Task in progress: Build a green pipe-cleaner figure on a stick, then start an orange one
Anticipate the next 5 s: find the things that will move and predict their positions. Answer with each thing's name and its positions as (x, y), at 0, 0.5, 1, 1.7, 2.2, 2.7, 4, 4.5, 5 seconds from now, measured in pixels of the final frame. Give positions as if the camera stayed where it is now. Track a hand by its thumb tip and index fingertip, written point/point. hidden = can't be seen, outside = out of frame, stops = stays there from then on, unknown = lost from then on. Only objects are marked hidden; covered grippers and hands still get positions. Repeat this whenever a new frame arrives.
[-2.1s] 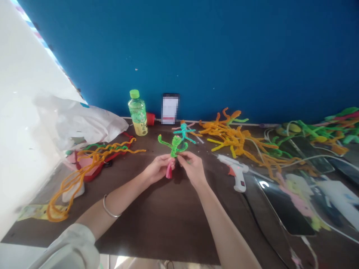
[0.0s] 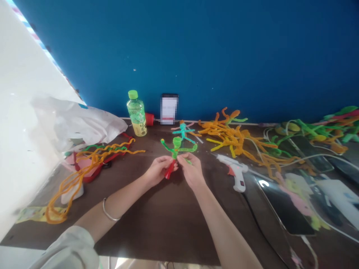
green pipe-cleaner figure with red and pink legs: (176, 152) (173, 153) (171, 151) (168, 151) (168, 151) (164, 149) (164, 148) (163, 147) (167, 149)
left hand: (173, 160)/(172, 160) (173, 160)/(173, 157) (170, 156)/(170, 154) (169, 157)/(167, 156) (168, 157)/(167, 156) (165, 154)/(165, 154) (164, 151)/(162, 152) (164, 152)/(163, 152) (166, 155)/(166, 154)
right hand: (178, 157)/(180, 159) (174, 158)/(174, 157) (180, 158)/(178, 156) (177, 160)/(175, 161) (172, 162)/(172, 163) (173, 161)/(170, 160) (185, 151)/(182, 154) (171, 161)/(174, 151) (175, 159)/(172, 156)

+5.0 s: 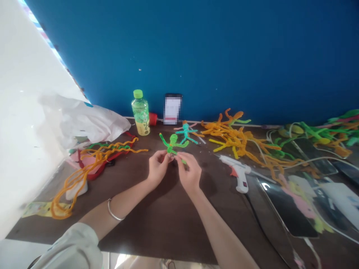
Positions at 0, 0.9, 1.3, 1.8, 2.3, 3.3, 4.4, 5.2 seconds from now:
green pipe-cleaner figure with red and pink legs: (171, 149) (176, 152) (175, 155) (178, 153) stops
left hand: (170, 154)/(169, 153) (172, 160)/(170, 158) (173, 165)/(170, 164) (177, 160)/(173, 162) (174, 154)/(174, 160) (178, 161)/(174, 157) (174, 162)/(172, 159) (179, 163)/(175, 154)
right hand: (179, 159)/(176, 156) (181, 157)/(184, 158) (179, 160)/(177, 158) (181, 156)/(184, 158) (181, 155)/(181, 156) stops

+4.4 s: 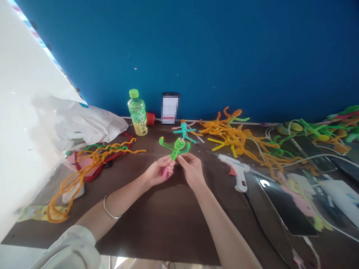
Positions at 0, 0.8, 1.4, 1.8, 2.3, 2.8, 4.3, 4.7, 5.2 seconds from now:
left hand: (171, 163)/(170, 160) (177, 163)/(173, 154) (172, 158)/(173, 156) (171, 166)/(172, 159) (178, 164)/(175, 159) (175, 160)/(176, 163) (175, 159)/(175, 168) (176, 160)/(178, 167) (172, 156)/(174, 154)

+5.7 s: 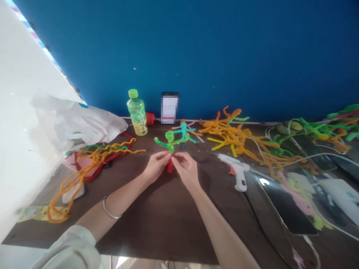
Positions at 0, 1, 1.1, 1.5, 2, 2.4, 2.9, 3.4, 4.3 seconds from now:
right hand: (173, 159)/(174, 156) (175, 160)/(173, 156) (176, 160)/(173, 156) (173, 160)/(173, 160) (173, 163)/(168, 161) (172, 159)/(172, 160) (175, 158)/(175, 160) (173, 159)/(174, 158) (178, 162)/(171, 156)

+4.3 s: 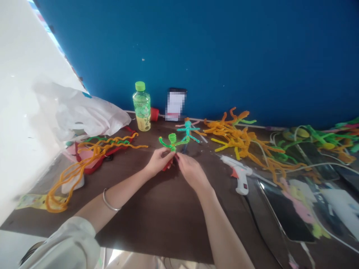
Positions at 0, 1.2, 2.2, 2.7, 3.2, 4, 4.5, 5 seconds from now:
left hand: (176, 151)/(173, 156) (176, 154)/(178, 156) (175, 153)/(174, 157) (178, 159)/(175, 163) (172, 152)/(172, 153) (173, 152)/(171, 152) (175, 154)/(172, 154) (175, 155)/(173, 154)
right hand: (181, 161)/(174, 154) (181, 155)/(177, 157) (180, 160)/(175, 157) (181, 159)/(181, 159) (178, 159)/(175, 153) (179, 158)/(176, 156) (181, 156)/(180, 156) (179, 155)/(178, 154)

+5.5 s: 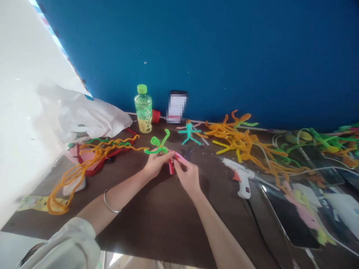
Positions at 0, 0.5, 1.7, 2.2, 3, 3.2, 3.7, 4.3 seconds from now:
green pipe-cleaner figure with red and pink legs: (163, 149) (163, 151) (168, 153) (169, 154) (167, 151) (169, 153) (166, 150) (167, 149)
left hand: (173, 153)/(170, 154) (173, 154)/(168, 156) (177, 158)/(175, 157) (177, 159)/(174, 157) (176, 156)/(173, 154) (177, 157)/(174, 155) (174, 154)/(171, 153) (174, 153)/(175, 150)
right hand: (175, 162)/(172, 158) (182, 162)/(176, 158) (182, 161)/(181, 161) (184, 156)/(185, 158) (184, 157)/(182, 156) (188, 155)/(185, 155) (185, 162)/(181, 158) (186, 156)/(183, 163)

